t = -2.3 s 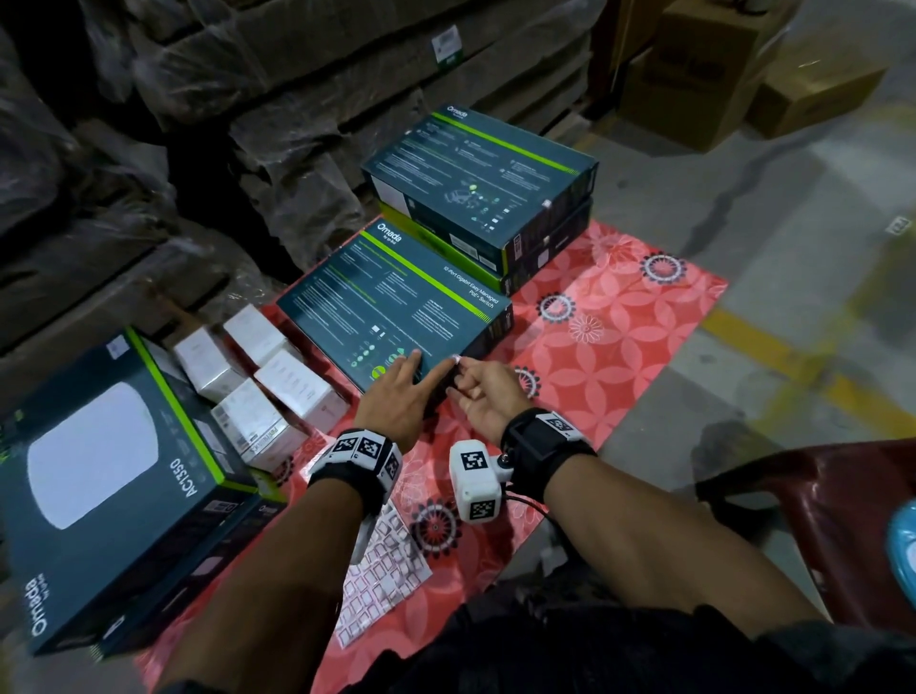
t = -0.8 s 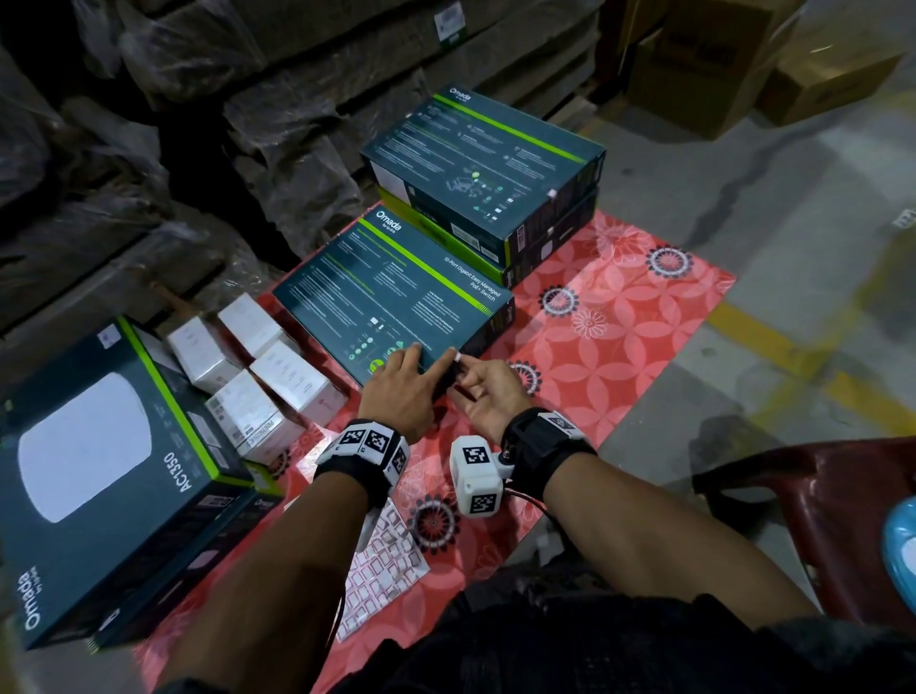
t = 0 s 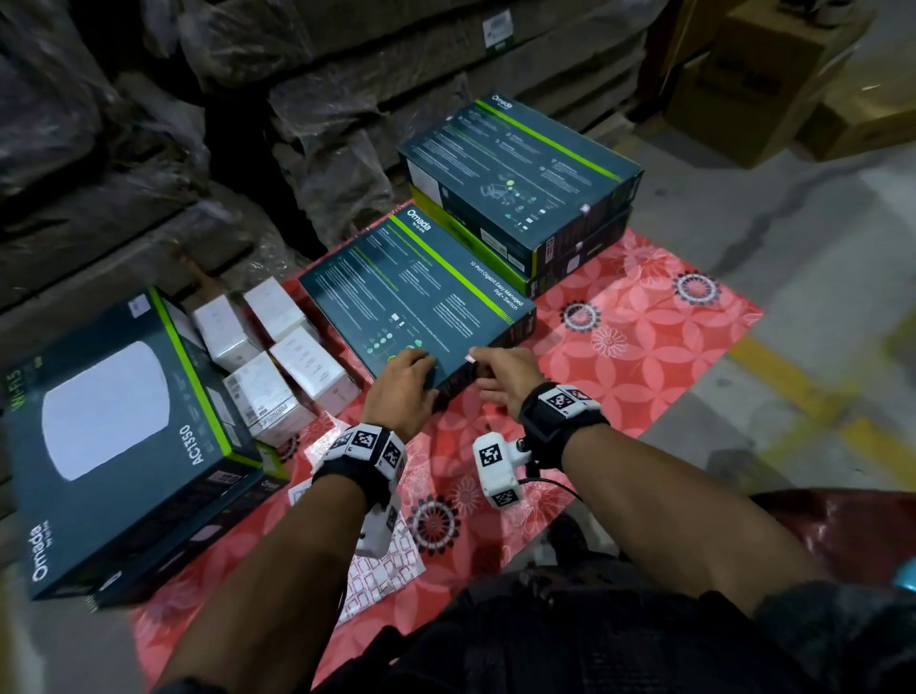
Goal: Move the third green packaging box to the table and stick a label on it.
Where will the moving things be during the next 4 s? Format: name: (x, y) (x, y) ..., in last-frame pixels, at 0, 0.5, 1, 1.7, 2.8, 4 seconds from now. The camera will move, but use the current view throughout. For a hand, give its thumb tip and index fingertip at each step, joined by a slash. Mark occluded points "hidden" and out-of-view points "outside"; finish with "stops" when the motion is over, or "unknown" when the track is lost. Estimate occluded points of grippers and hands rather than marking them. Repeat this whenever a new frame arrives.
left hand: (435, 389)/(432, 357) (435, 388)/(431, 353) (435, 388)/(431, 353) (435, 388)/(432, 356) (441, 375)/(418, 346) (450, 363)/(422, 343)
right hand: (469, 350)/(475, 359) (467, 358)/(480, 365) (467, 356)/(473, 366) (470, 351)/(472, 371) (468, 352)/(480, 375) (470, 353)/(474, 318)

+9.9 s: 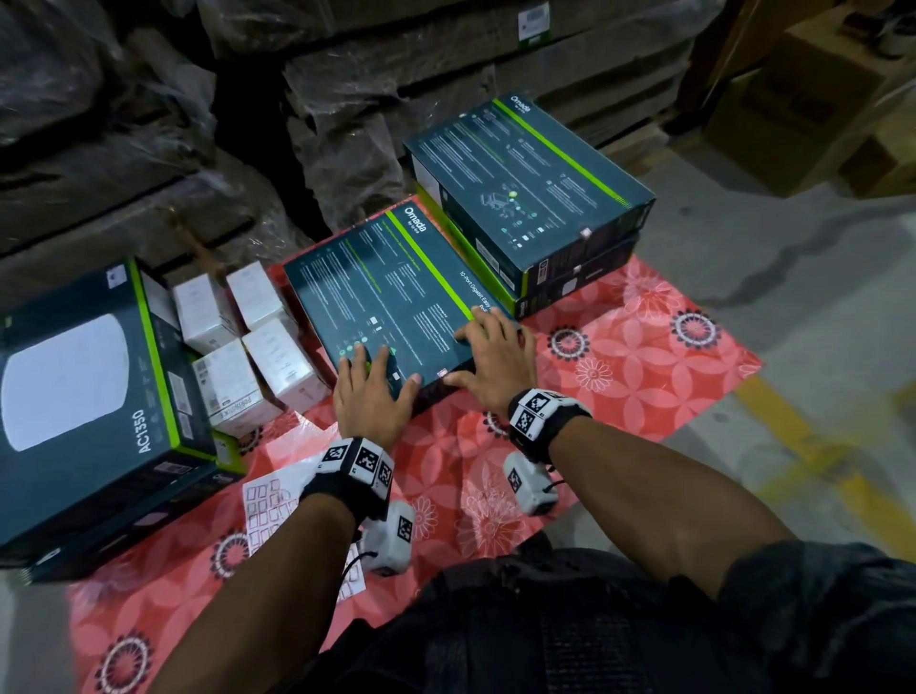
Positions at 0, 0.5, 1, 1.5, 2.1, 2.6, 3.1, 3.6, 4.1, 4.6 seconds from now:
green Omada switch box: (391, 296) (390, 298) (389, 298) (390, 299) (401, 316) (425, 354) (409, 356) (417, 348) (391, 330) (392, 286)
small label sticker: (444, 373) (444, 373) hidden hidden (448, 383) (478, 430) hidden hidden hidden hidden
left hand: (412, 373)/(382, 346) (413, 374)/(382, 347) (414, 373)/(382, 346) (415, 373)/(383, 345) (392, 391)/(341, 381) (402, 428)/(372, 406) (368, 366)/(324, 347) (390, 365)/(369, 381) (366, 332)/(313, 356) (340, 271)/(303, 272)
right hand: (442, 376)/(459, 337) (435, 381)/(459, 339) (437, 360)/(456, 341) (433, 362)/(459, 322) (473, 348)/(504, 343) (500, 386)/(545, 383) (473, 358)/(499, 372) (466, 338)/(518, 321) (444, 323)/(492, 303) (445, 282)/(479, 264)

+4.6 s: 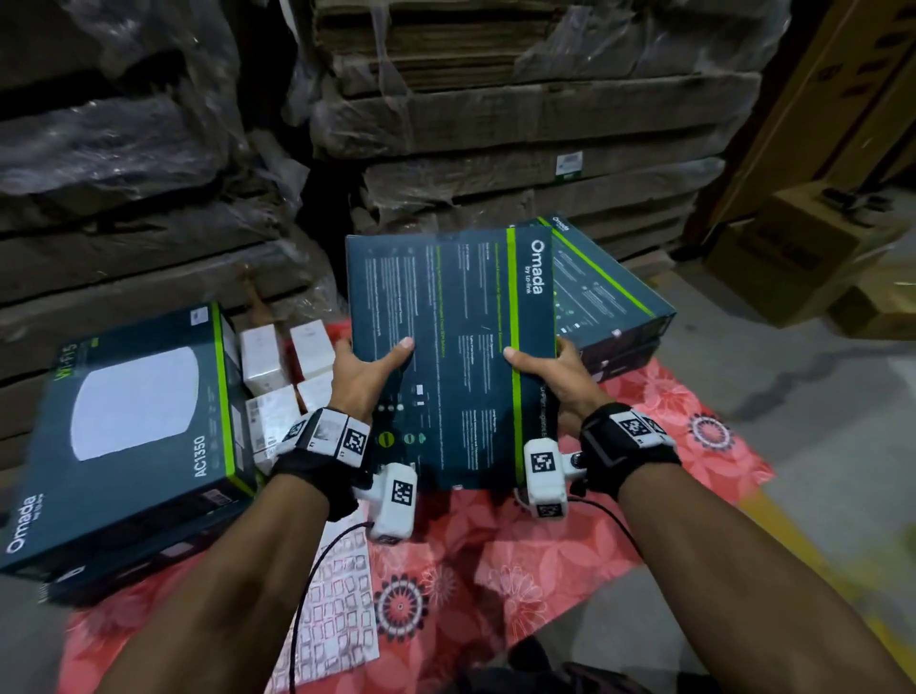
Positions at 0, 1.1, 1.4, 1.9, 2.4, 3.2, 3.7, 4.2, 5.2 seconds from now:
green Omada switch box: (452, 355) (453, 317) (464, 321) (456, 343) (461, 341) (471, 370) (498, 417) (495, 455) (468, 452)
left hand: (417, 336)/(375, 333) (386, 371)/(399, 376) (392, 381)/(395, 378) (370, 386)/(381, 384) (376, 368)/(382, 366) (378, 373)/(381, 366) (439, 361)/(428, 357) (467, 381)/(435, 380) (412, 449)/(360, 443)
right hand: (499, 358)/(526, 347) (474, 347)/(479, 348) (488, 351)/(497, 350) (563, 310)/(567, 314) (576, 333)/(580, 338) (543, 349)/(546, 353) (561, 441)/(562, 443) (545, 487)/(548, 494) (523, 436)/(553, 439)

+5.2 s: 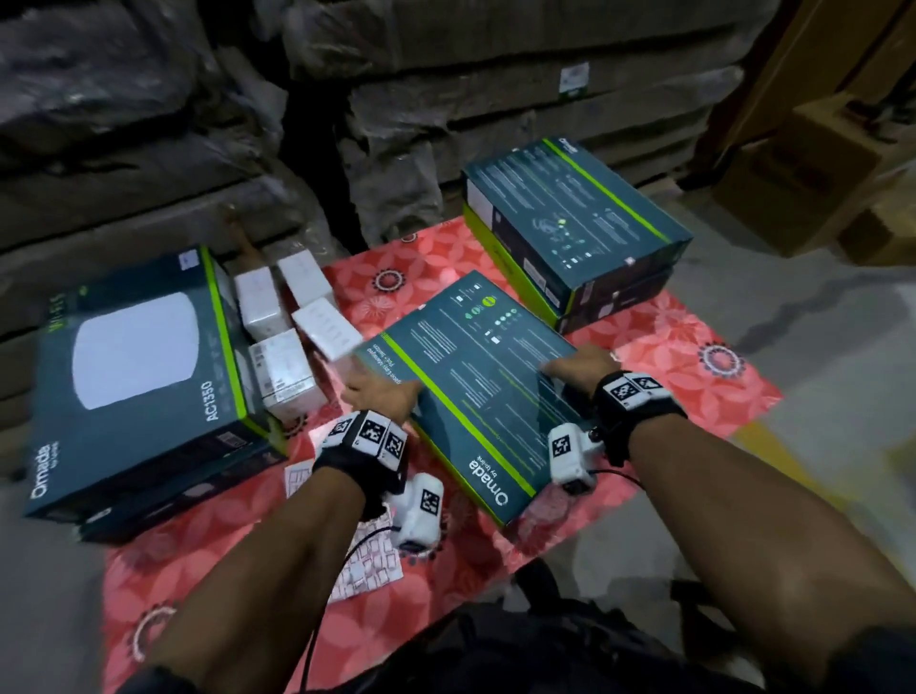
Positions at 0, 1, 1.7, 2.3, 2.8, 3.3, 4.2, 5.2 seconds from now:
green Omada switch box: (477, 389) (462, 344) (458, 331) (456, 317) stops
sheet of red-bordered labels: (351, 537) (351, 537) (351, 537) (351, 537) (353, 520) (329, 534) (335, 530) (362, 485)
small label sticker: hidden hidden hidden hidden hidden (367, 462) hidden (416, 360)
left hand: (422, 387)/(369, 384) (446, 360)/(412, 338) (479, 425)/(453, 354) (435, 416)/(415, 402) (317, 517)/(307, 498) (337, 494)/(327, 458) (352, 486)/(350, 474) (362, 426)/(359, 411)
right hand: (534, 370)/(563, 373) (506, 381)/(521, 326) (504, 422)/(477, 343) (463, 374)/(452, 357) (368, 445)/(354, 442) (387, 455)/(380, 457) (376, 455)/(375, 459) (418, 362)/(419, 365)

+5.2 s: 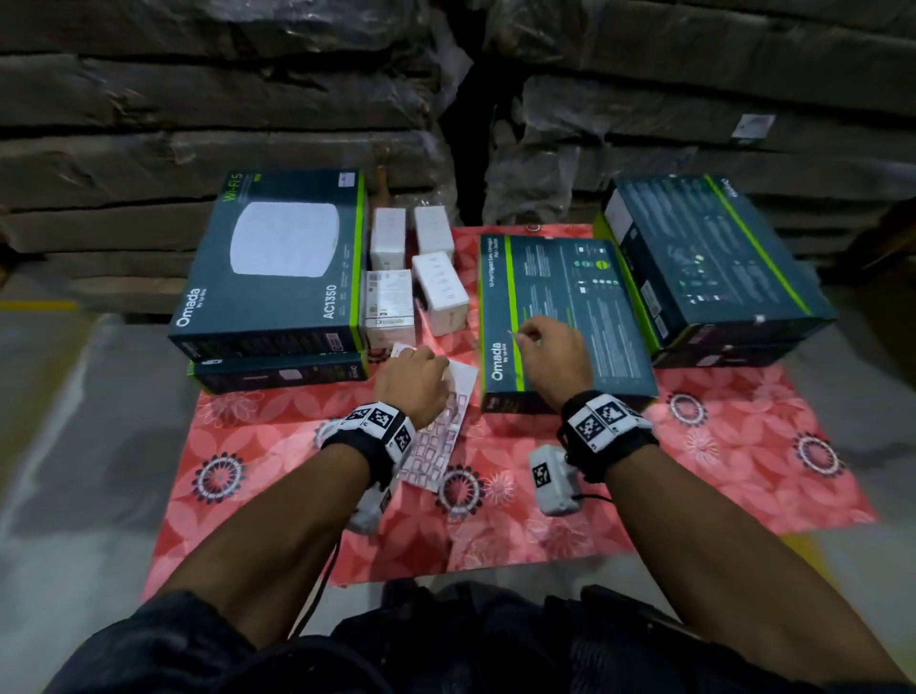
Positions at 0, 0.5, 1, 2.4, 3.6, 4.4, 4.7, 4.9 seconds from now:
sheet of red-bordered labels: (434, 422) (421, 427) (414, 463) (393, 438) stops
small label sticker: (517, 333) (596, 369) (581, 374) hidden hidden (571, 391) stops
left hand: (444, 375)/(443, 361) (439, 419)/(437, 396) (428, 417)/(405, 411) (540, 391)/(545, 390) (540, 389)/(545, 388) (547, 391)/(539, 380) stops
right hand: (518, 336)/(516, 340) (590, 365)/(593, 375) (586, 367)/(588, 378) (568, 403)/(578, 397) (581, 407)/(578, 400) (592, 379)/(638, 358) (569, 384)/(632, 357) (576, 389)/(626, 364)

